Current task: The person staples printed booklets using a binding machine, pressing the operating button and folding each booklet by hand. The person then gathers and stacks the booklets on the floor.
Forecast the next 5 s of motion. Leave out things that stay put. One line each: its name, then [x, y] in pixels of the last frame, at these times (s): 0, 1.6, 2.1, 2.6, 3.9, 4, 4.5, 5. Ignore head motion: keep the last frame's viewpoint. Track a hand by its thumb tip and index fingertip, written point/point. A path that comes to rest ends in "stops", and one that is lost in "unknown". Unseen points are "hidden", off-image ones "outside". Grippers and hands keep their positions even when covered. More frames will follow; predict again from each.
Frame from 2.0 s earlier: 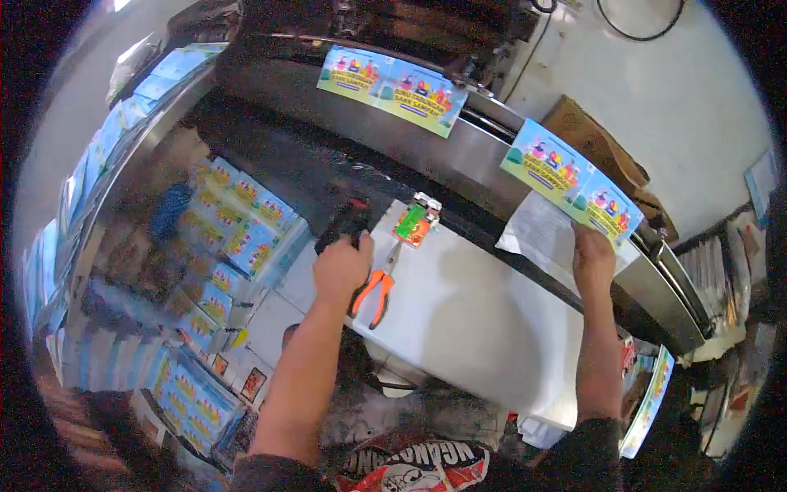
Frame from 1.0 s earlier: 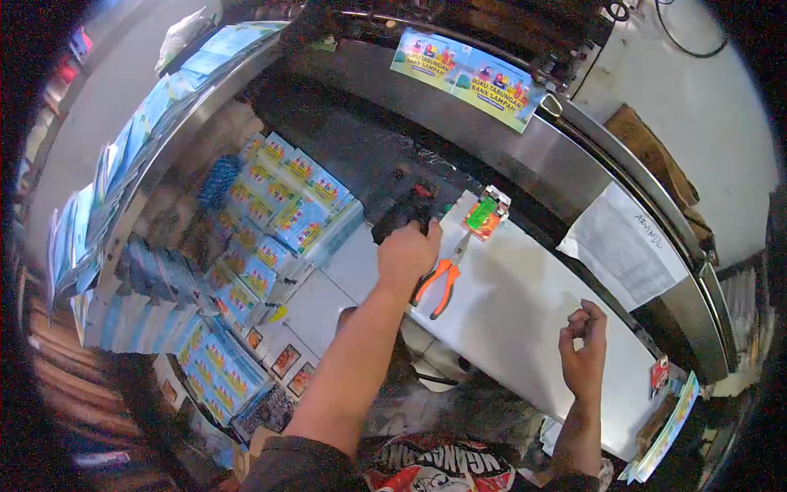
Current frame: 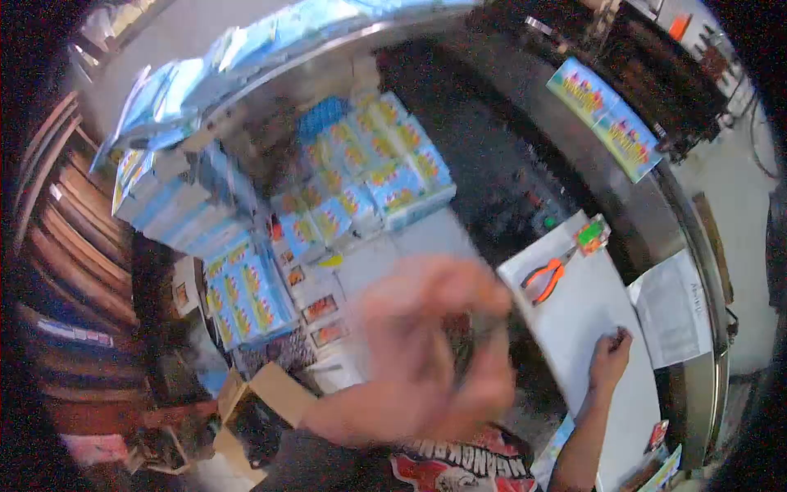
thin stack of blue booklets: [409, 182] hidden [521, 193] [601, 368] [598, 353] [601, 352] [578, 368] [574, 370]
blue and yellow printed booklet: hidden hidden hidden hidden hidden hidden [598, 379] [638, 357]

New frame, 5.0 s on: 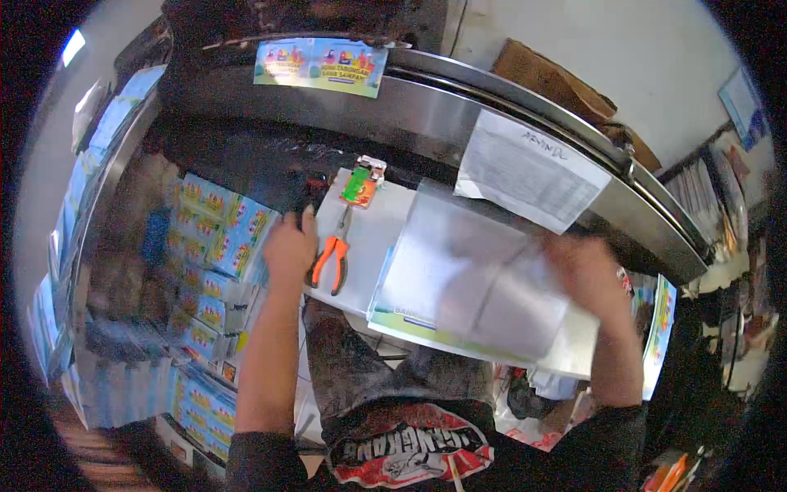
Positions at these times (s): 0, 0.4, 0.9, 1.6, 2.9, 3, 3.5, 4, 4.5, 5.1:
blue and yellow printed booklet: [486, 271] [485, 99] [452, 95] [452, 95] hidden hidden hidden hidden hidden hidden
blue and yellow printed booklet: hidden [457, 302] [446, 304] [528, 71] [310, 70] [310, 70] [310, 70] [310, 70] hidden hidden
blue and yellow printed booklet: hidden hidden hidden [446, 300] [423, 110] [451, 3] [241, 82] stops
blue and yellow printed booklet: hidden hidden hidden hidden [448, 301] [448, 301] [440, 300] [431, 296] [525, 20] [310, 67]
right hand: [556, 257]/[551, 244] [516, 152]/[504, 131] [468, 356]/[478, 305] [622, 144]/[618, 115] [606, 140]/[603, 117] [600, 91]/[591, 63] [474, 324]/[478, 285] [475, 341]/[474, 304] [610, 97]/[602, 66] [464, 357]/[471, 308]

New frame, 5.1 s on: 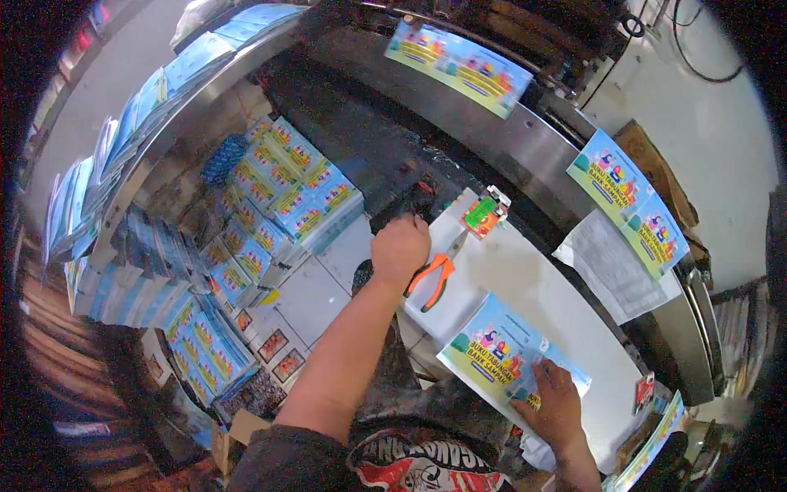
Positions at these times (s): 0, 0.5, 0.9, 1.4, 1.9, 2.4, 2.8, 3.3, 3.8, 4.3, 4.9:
blue and yellow printed booklet: [515, 360] [521, 349] [695, 149] [471, 75] [471, 75] [471, 75] [471, 75] [471, 75] hidden hidden hidden
blue and yellow printed booklet: hidden hidden [523, 355] [519, 350] [532, 343] [632, 202] [482, 79] stops
blue and yellow printed booklet: hidden hidden hidden hidden hidden [522, 350] [520, 347] [519, 347] [521, 347] [682, 159] [479, 80]
right hand: [515, 409]/[538, 368] [529, 405]/[536, 377] [701, 246]/[706, 215] [520, 398]/[543, 354] [602, 355]/[600, 344] [648, 246]/[641, 225] [517, 402]/[540, 358] [515, 399]/[532, 356] [540, 404]/[543, 376] [692, 239]/[692, 206] [527, 395]/[548, 360]

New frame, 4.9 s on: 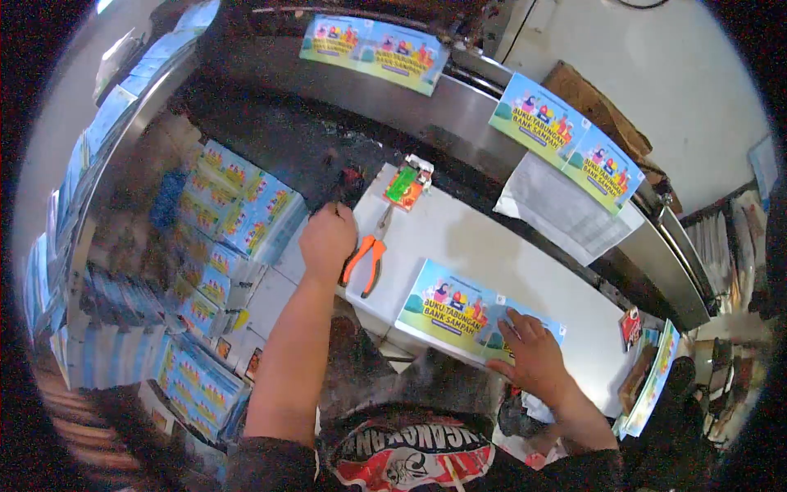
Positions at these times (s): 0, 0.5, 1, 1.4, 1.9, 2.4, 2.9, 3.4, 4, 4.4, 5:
blue and yellow printed booklet: [482, 316] [480, 313] [611, 70] [373, 55] [373, 55] [373, 55] [373, 55] [373, 55] hidden hidden hidden
blue and yellow printed booklet: hidden hidden [479, 315] [479, 315] [477, 316] [612, 65] [372, 53] stops
blue and yellow printed booklet: hidden hidden hidden hidden hidden [478, 317] [472, 318] [465, 329] [507, 303] [557, 123] [377, 49]
right hand: [496, 359]/[509, 319] [519, 355]/[519, 335] [643, 152]/[632, 118] [515, 324]/[523, 286] [509, 365]/[506, 341] [637, 142]/[631, 112] [506, 344]/[510, 309] [481, 379]/[500, 333] [602, 293]/[596, 278] [583, 179]/[573, 156] [497, 260]/[513, 228]

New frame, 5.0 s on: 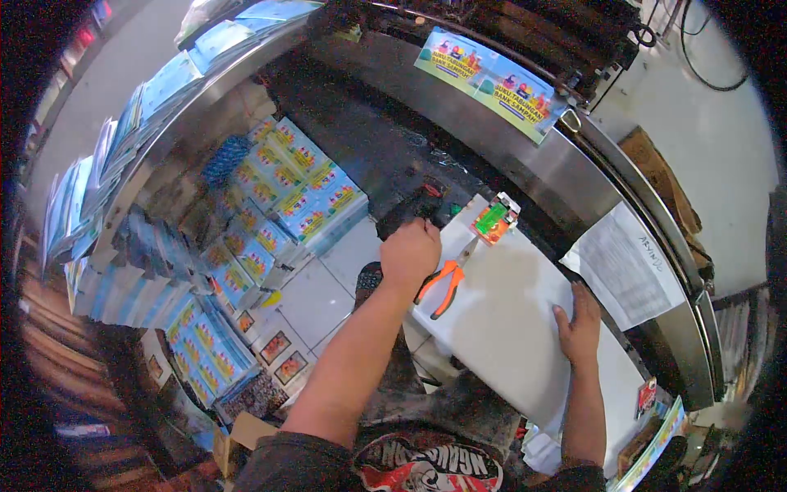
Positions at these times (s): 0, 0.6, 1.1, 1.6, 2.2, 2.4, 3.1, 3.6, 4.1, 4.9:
thick stack of blue booklets: hidden hidden [231, 274] [231, 274] [231, 274] [231, 274] [231, 274] [231, 274] [230, 270] [182, 319]
left hand: [428, 225]/[420, 235] [427, 225]/[418, 234] [329, 288]/[331, 287] [328, 378]/[329, 379] [324, 373]/[325, 375] [332, 387]/[334, 388] [300, 366]/[307, 369] [243, 305]/[242, 304] [247, 288]/[244, 299] [202, 352]/[193, 357]
right hand: [556, 310]/[578, 284] [559, 311]/[578, 285] [563, 304]/[576, 285] [571, 300]/[586, 284] [534, 286]/[555, 276] [489, 277]/[513, 263] [391, 242]/[414, 227] [388, 209]/[410, 200] [388, 201]/[411, 193] [473, 231]/[497, 226]

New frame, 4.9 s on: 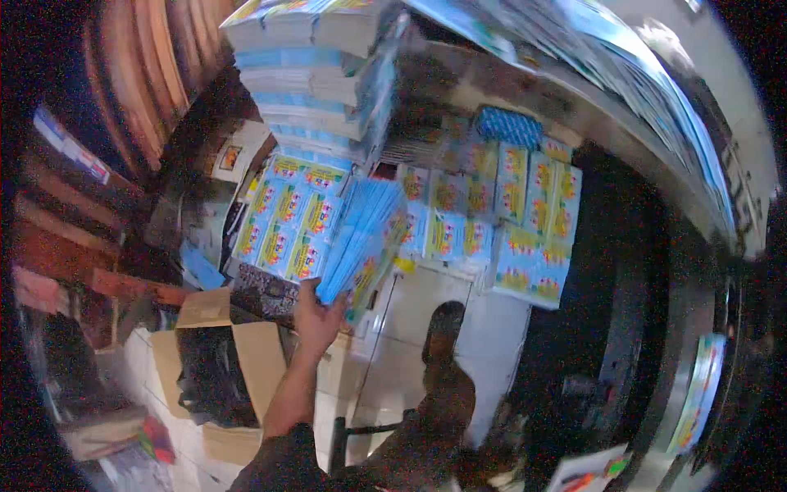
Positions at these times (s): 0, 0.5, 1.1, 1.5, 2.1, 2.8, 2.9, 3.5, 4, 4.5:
thick stack of blue booklets: [363, 242] outside outside outside outside outside outside outside stops
left hand: [340, 296]/[320, 282] outside outside outside outside outside outside [620, 446]/[616, 420] [611, 445]/[598, 431] [607, 438]/[593, 425]
right hand: [596, 453]/[600, 458] outside outside outside outside outside outside outside unknown

